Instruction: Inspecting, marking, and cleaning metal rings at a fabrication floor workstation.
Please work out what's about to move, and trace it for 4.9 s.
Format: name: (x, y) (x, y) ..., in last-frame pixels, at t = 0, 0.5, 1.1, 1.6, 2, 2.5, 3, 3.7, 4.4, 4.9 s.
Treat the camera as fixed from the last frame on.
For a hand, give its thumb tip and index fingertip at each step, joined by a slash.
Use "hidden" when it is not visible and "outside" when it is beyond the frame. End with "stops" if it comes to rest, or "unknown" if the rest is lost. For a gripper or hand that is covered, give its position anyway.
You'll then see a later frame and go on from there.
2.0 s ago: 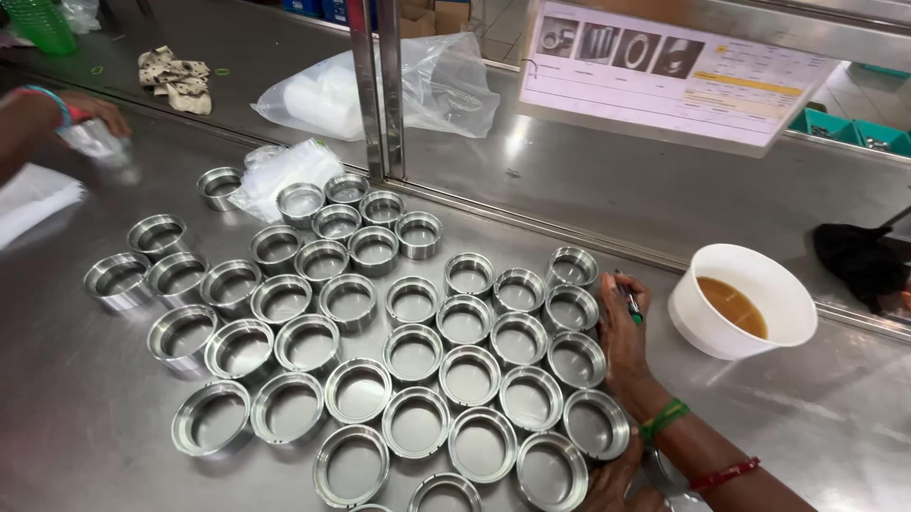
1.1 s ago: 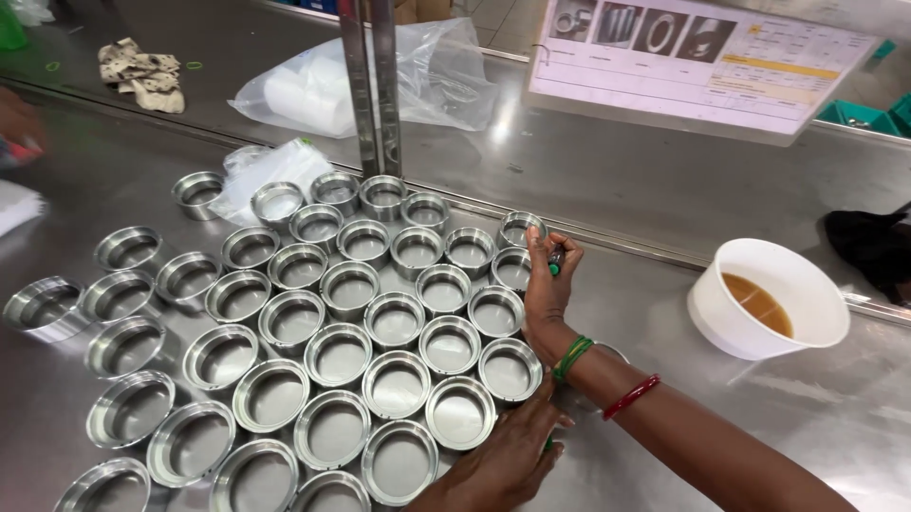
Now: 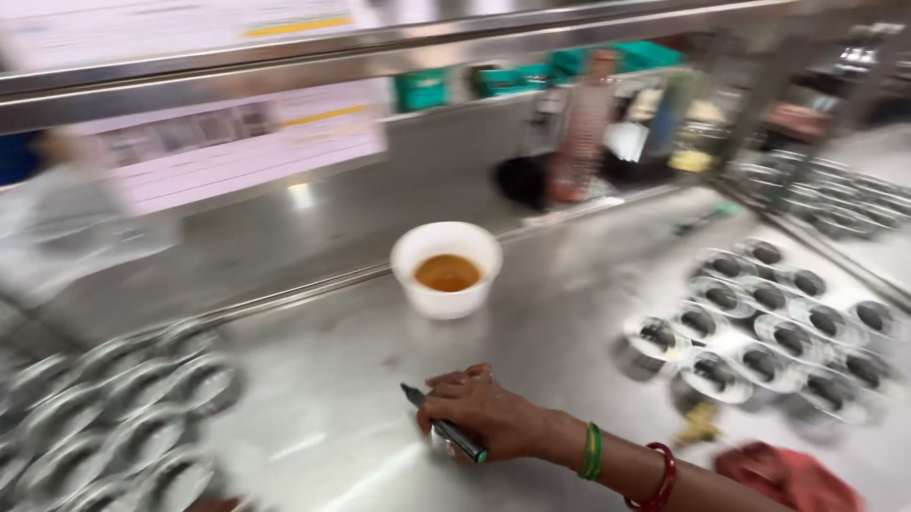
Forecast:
black marker with green end: (444, 425) (831, 341) (703, 298) (858, 249) (844, 283) (772, 299) (658, 353) (519, 321) (513, 404) (546, 394)
green marker cap: (383, 453) (488, 427) (603, 320) hidden hidden hidden hidden (391, 458) (435, 489) (413, 474)
steel ring: (319, 404) (319, 404) (629, 347) hidden hidden hidden (587, 257) (527, 288) (482, 381) (482, 381)
steel ring: hidden hidden hidden hidden hidden hidden (564, 315) (533, 369) stops
steel ring: hidden hidden hidden hidden hidden hidden (621, 311) (600, 329) (580, 346) (580, 346)
steel ring: hidden hidden hidden hidden hidden (821, 294) (679, 313) (627, 328) stops
steel ring: hidden hidden hidden hidden hidden hidden (484, 423) (425, 447) (459, 423) (454, 434)
left hand: (348, 452)/(337, 428) (512, 402)/(513, 388) (631, 307)/(624, 299) (727, 299)/(726, 282) (798, 258)/(802, 247) (711, 283)/(727, 278) (595, 340)/(604, 322) (412, 427)/(405, 412) (454, 457)/(444, 437) (423, 440)/(430, 439)
right hand: (455, 453)/(434, 425) (783, 349)/(785, 319) (686, 298)/(694, 288) (812, 253)/(844, 237) (814, 278)/(836, 259) (751, 300)/(758, 282) (636, 358)/(636, 335) (499, 330)/(507, 307) (487, 434)/(488, 405) (509, 395)/(503, 388)

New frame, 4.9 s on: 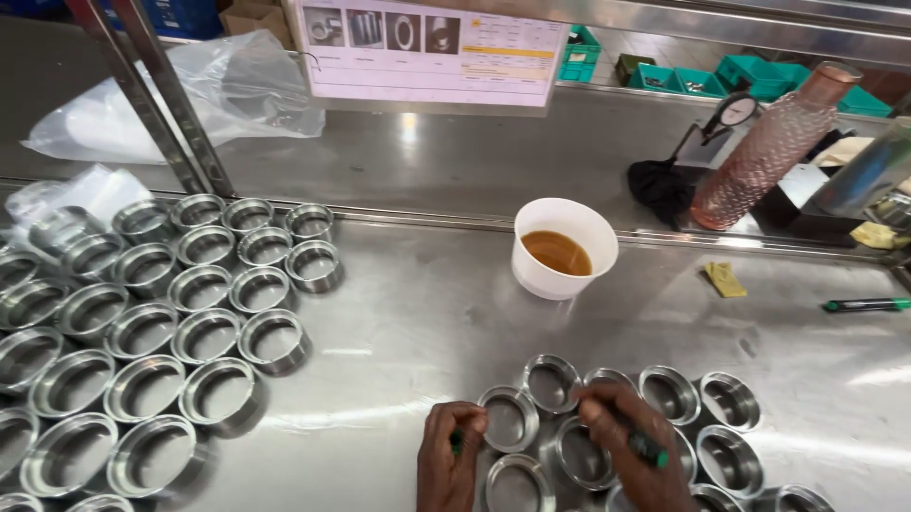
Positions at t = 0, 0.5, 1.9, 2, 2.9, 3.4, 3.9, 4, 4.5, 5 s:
black marker with green end: (629, 431) hidden (714, 466) (701, 453) (773, 442) (795, 452) (832, 471) (847, 493) outside outside
green marker cap: (457, 439) (433, 429) (429, 431) (424, 427) (403, 439) hidden hidden hidden (396, 429) (435, 428)
left hand: (480, 413)/(483, 414) (451, 398)/(463, 409) (445, 405)/(455, 410) (443, 405)/(452, 408) (417, 404)/(416, 411) (408, 402)/(405, 411) (386, 406)/(389, 418) (391, 404)/(393, 415) (414, 394)/(410, 403) (451, 399)/(455, 407)

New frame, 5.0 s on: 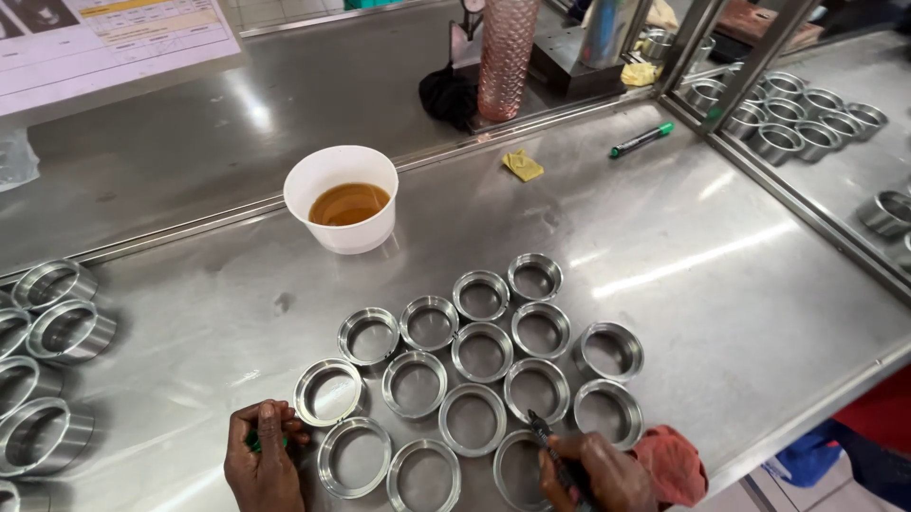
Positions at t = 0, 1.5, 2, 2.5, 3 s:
black marker with green end: (558, 458) (598, 475) (515, 477) (503, 489) (504, 482)
green marker cap: (259, 441) (267, 444) (292, 456) (314, 468) (337, 479)
steel ring: (423, 478) (423, 478) (422, 478) (469, 497) (469, 491)
left hand: (266, 405)/(281, 408) (259, 407)/(280, 412) outside/(430, 493) outside (356, 480)/(355, 451)
right hand: (550, 451)/(564, 444) (579, 461)/(589, 462) (499, 474)/(513, 462) (489, 488)/(502, 478) (500, 485)/(523, 477)

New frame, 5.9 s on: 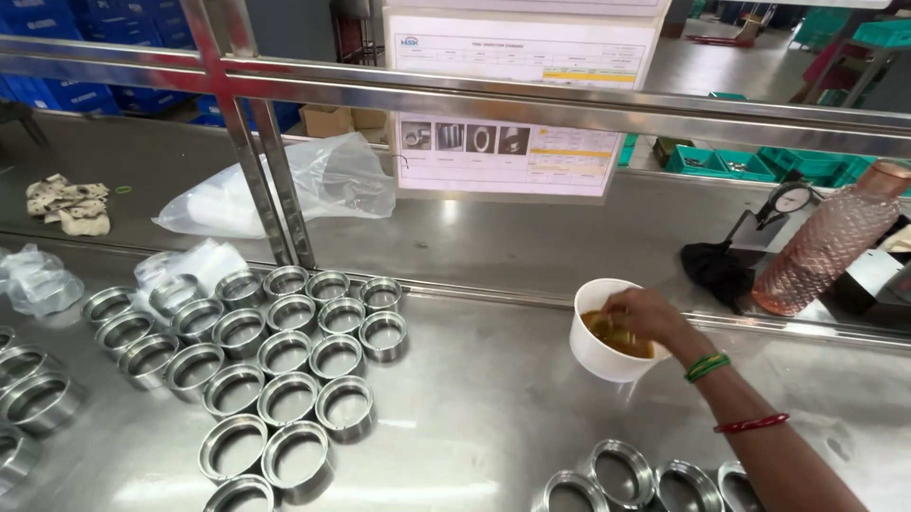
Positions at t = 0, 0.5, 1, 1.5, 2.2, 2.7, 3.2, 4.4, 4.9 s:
small yellow cloth: (612, 327) (661, 250) (664, 375) outside outside outside outside outside outside
steel ring: (574, 496) (574, 496) (574, 496) (574, 496) (574, 496) outside hidden (451, 439) (451, 439)
right hand: (614, 318)/(605, 307) (669, 264)/(657, 251) (673, 372)/(660, 353) outside outside outside outside outside outside

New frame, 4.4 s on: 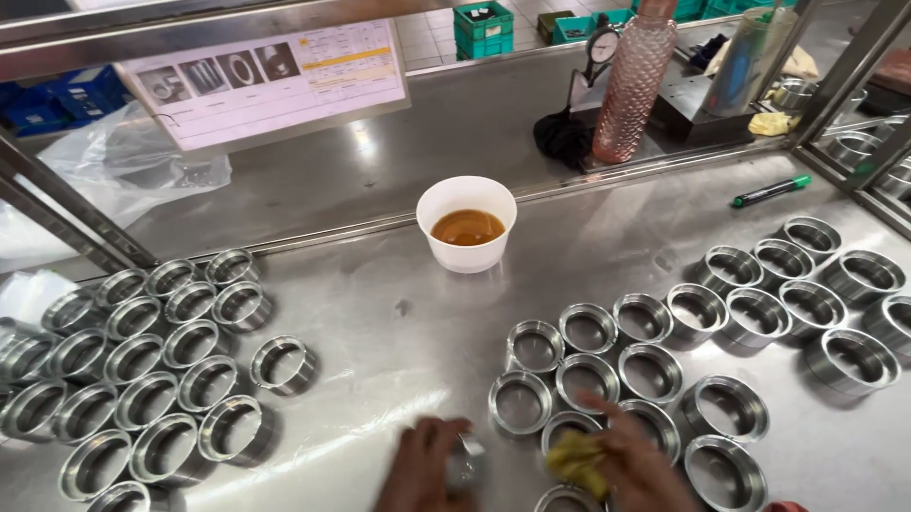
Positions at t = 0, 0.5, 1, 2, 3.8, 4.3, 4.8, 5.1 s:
small yellow cloth: (578, 459) (601, 446) (566, 452) hidden hidden (619, 459) (662, 460) (675, 446)
steel ring: (535, 347) (535, 347) (535, 347) (515, 493) hidden hidden hidden hidden
steel ring: (520, 401) (508, 426) (519, 447) (363, 332) stops
steel ring: (587, 383) (587, 383) (587, 383) (587, 383) (587, 383) (587, 383) (580, 397) (575, 476)
steel ring: (569, 437) (569, 437) (569, 437) (569, 437) (567, 446) (537, 446) (473, 409) (473, 409)
left hand: (464, 489)/(463, 421) (538, 450)/(524, 393) (523, 479)/(515, 409) (517, 494)/(509, 456) (590, 467)/(569, 420) (540, 464)/(552, 429) (593, 436)/(577, 359) (571, 475)/(562, 456)
right hand: (591, 457)/(577, 404) (613, 445)/(620, 408) (590, 441)/(565, 397) (561, 487)/(519, 435) unknown

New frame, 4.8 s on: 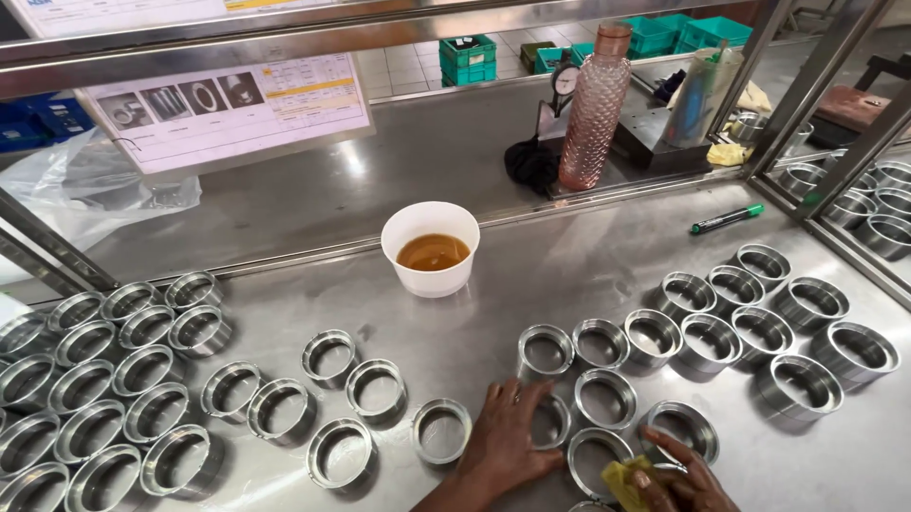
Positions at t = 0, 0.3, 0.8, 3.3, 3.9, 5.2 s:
small yellow cloth: (631, 482) (643, 469) (663, 448) (664, 459) (718, 448) outside
steel ring: (544, 420) (542, 500) (515, 440) hidden hidden hidden
left hand: (558, 459)/(544, 381) (539, 499)/(531, 479) (536, 471)/(530, 411) (267, 307)/(235, 285) (326, 336)/(310, 316) outside/(443, 451)
right hand: (639, 470)/(644, 443) (611, 487)/(584, 456) (674, 443)/(647, 441) (778, 403)/(733, 409) (734, 464)/(731, 409) (553, 502)/(550, 468)

